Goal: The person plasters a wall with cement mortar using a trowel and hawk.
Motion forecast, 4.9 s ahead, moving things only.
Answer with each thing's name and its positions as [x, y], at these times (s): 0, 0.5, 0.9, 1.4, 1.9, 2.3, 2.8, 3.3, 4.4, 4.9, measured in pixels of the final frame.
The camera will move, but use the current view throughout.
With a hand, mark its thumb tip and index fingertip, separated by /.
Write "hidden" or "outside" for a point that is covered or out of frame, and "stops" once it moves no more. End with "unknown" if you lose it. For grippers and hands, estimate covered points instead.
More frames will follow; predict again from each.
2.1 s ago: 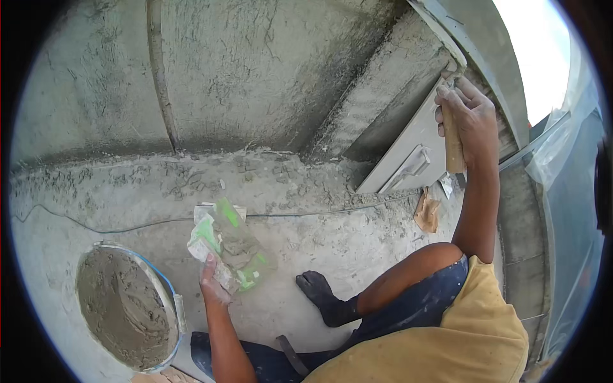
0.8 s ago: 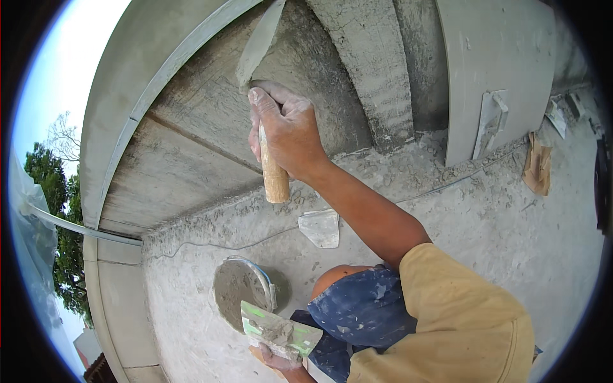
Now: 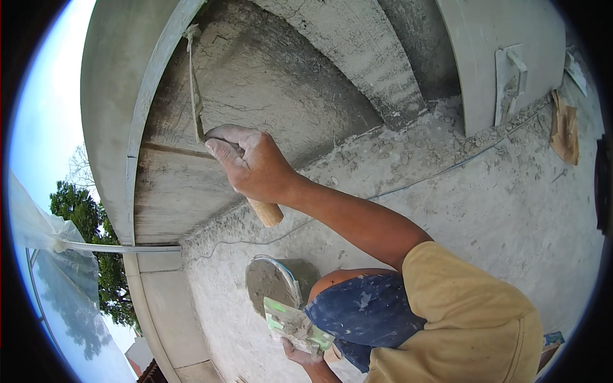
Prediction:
pointed steel trowel with wooden handle: [197, 107] [184, 121] [225, 190] [352, 213] [316, 240] [341, 253] [317, 243] [207, 83] [180, 80] [195, 88]
green mortar-covered hawk: [298, 327] [298, 322] [292, 304] [264, 290] [294, 284] [294, 278] [275, 254] [282, 296] [294, 295] [298, 291]
left hand: [281, 339]/[287, 318] [282, 336]/[289, 315] [272, 318]/[276, 297] [247, 303]/[249, 286] [269, 290]/[276, 277] [269, 276]/[276, 266] [258, 258]/[263, 245] [262, 307]/[266, 292] [276, 304]/[283, 290] [279, 300]/[287, 287]
right hand: [213, 142]/[212, 142] [204, 155]/[202, 151] [257, 212]/[255, 207] [377, 200]/[374, 195] [342, 221]/[330, 221] [365, 220]/[357, 224] [351, 249]/[344, 249] [205, 130]/[205, 120] [192, 123]/[194, 114] [201, 133]/[201, 121]

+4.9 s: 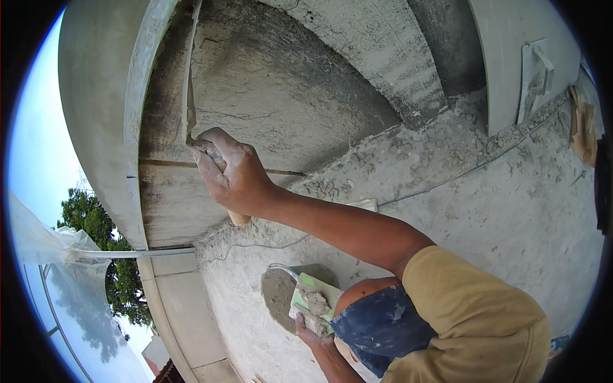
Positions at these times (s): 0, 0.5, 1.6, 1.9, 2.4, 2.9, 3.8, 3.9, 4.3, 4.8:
pointed steel trowel with wooden handle: [189, 107] [162, 116] [167, 201] [315, 251] [346, 275] [233, 195] [193, 119] [191, 115] [147, 157] [182, 98]
green mortar-covered hawk: [316, 304] [316, 306] [311, 301] [295, 285] [295, 271] [293, 292] [306, 319] [305, 318] [306, 316] [308, 314]
left hand: [297, 314]/[304, 299] [298, 316]/[305, 301] [291, 314]/[296, 295] [270, 297]/[274, 282] [267, 271]/[276, 263] [271, 302]/[277, 288] [283, 331]/[289, 316] [282, 330]/[289, 315] unknown
right hand: [200, 159]/[199, 145] [187, 165]/[186, 151] [201, 241]/[197, 231] [347, 244]/[337, 243] [373, 258]/[364, 264] [256, 232]/[260, 241] [196, 159]/[204, 174] [193, 148]/[201, 164] [155, 178]/[162, 189] [178, 129]/[181, 143]

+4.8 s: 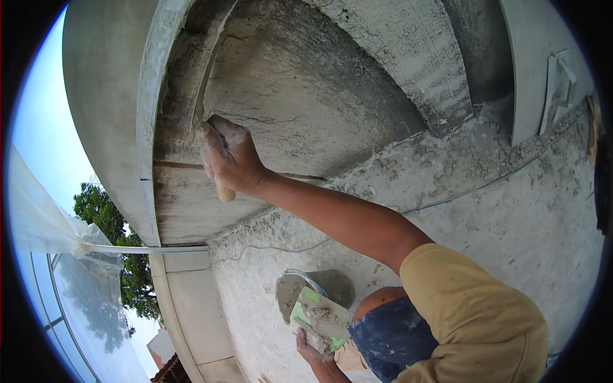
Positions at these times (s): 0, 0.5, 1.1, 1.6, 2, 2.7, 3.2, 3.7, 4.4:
pointed steel trowel with wooden handle: [200, 98] [176, 189] [175, 116] [187, 178] [181, 202] [360, 249] [362, 291] [375, 298] [343, 58]
green mortar-covered hawk: [322, 321] [320, 311] [321, 313] [322, 315] [316, 317] [310, 320] [322, 314] [297, 295] [372, 265]
left hand: [299, 331]/[307, 316] [299, 324]/[306, 309] [301, 325]/[307, 310] [301, 328]/[308, 312] [293, 329]/[300, 311] [288, 334]/[289, 318] [294, 317]/[300, 305] [276, 304]/[281, 293] [350, 271]/[361, 258]
right hand: [195, 132]/[198, 146] [193, 210]/[200, 223] [183, 144]/[191, 176] [198, 206]/[206, 220] [202, 227]/[215, 238] [395, 234]/[387, 225] [388, 261]/[374, 265] [404, 282]/[394, 279] [409, 115]/[405, 95]

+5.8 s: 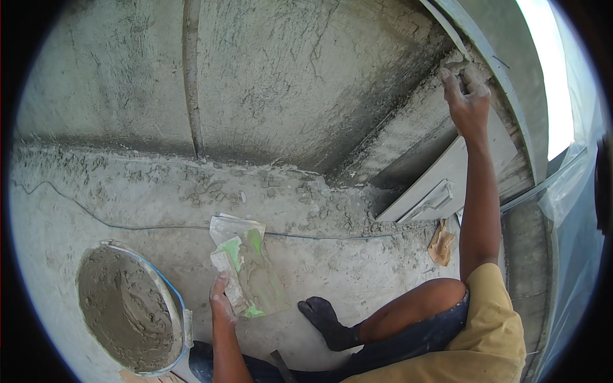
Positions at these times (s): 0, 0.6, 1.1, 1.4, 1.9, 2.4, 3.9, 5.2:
pointed steel trowel with wooden handle: [455, 38] [464, 42] [464, 49] [471, 51] [402, 37] [270, 264] [293, 245] [300, 232]
green mortar-covered hawk: [249, 275] [248, 275] [248, 276] [246, 274] [241, 275] [245, 286] [200, 250] [240, 254]
left hand: [222, 274]/[232, 266] [222, 274]/[232, 265] [220, 275]/[232, 266] [219, 274]/[229, 265] [215, 275]/[226, 262] [205, 278]/[218, 255] [194, 274]/[192, 246] [232, 283]/[230, 260]
right hand: [443, 72]/[452, 84] [454, 73]/[460, 80] [453, 76]/[460, 80] [463, 79]/[468, 84] [403, 85]/[412, 95] [313, 251]/[327, 266] [325, 253]/[324, 237] [328, 232]/[318, 217]

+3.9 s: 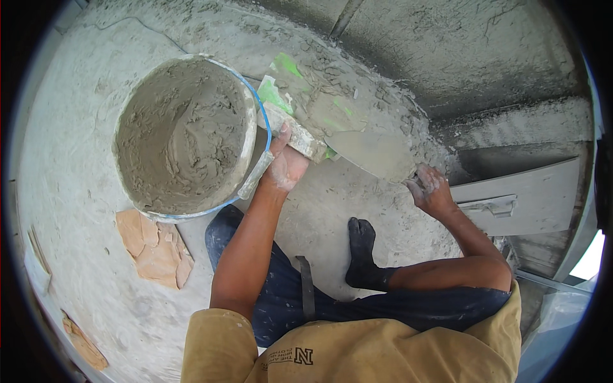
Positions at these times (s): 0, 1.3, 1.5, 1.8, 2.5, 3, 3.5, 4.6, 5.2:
pointed steel trowel with wooden handle: [383, 158] [393, 152] [415, 129] [528, 56] hidden hidden [561, 49] hidden hidden
green mortar-covered hawk: [308, 107] [343, 133] [354, 174] [341, 164] [343, 163] [342, 157] stops
left hand: [291, 125]/[296, 102] [323, 155]/[324, 136] [342, 185]/[338, 161] [331, 174]/[326, 155] [333, 168]/[329, 153] [334, 162]/[329, 149] stops
right hand: [408, 181]/[414, 167] [416, 166]/[416, 147] [433, 147]/[438, 126] [518, 90]/[524, 79] [560, 56]/[559, 64] [547, 49]/[554, 58] [554, 75]/[558, 81] [580, 99]/[577, 111] [563, 51]/[570, 59]

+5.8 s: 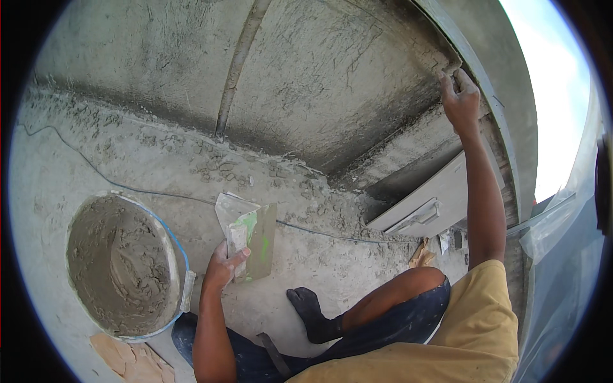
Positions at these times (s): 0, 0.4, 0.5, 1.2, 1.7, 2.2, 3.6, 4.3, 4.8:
pointed steel trowel with wooden handle: [450, 46] [415, 41] [443, 68] [429, 39] [472, 78] [458, 59] [298, 170] [305, 224] [295, 221]
green mortar-covered hawk: [253, 243] [254, 243] [254, 243] [254, 243] [253, 243] [252, 243] [252, 237] [214, 218] [229, 222]
left hand: [247, 250]/[243, 237] [249, 250]/[244, 239] [249, 250]/[245, 238] [249, 249]/[245, 239] [248, 250]/[244, 239] [247, 250]/[243, 236] [222, 234]/[235, 223] [199, 229]/[205, 213] [220, 245]/[220, 225]
right hand: [441, 71]/[448, 77] [412, 75]/[423, 74] [439, 102]/[448, 105] [414, 57]/[427, 58] [464, 105]/[473, 113] [454, 83]/[461, 87] [327, 217]/[326, 213] [330, 234]/[328, 219] [324, 225]/[322, 211]

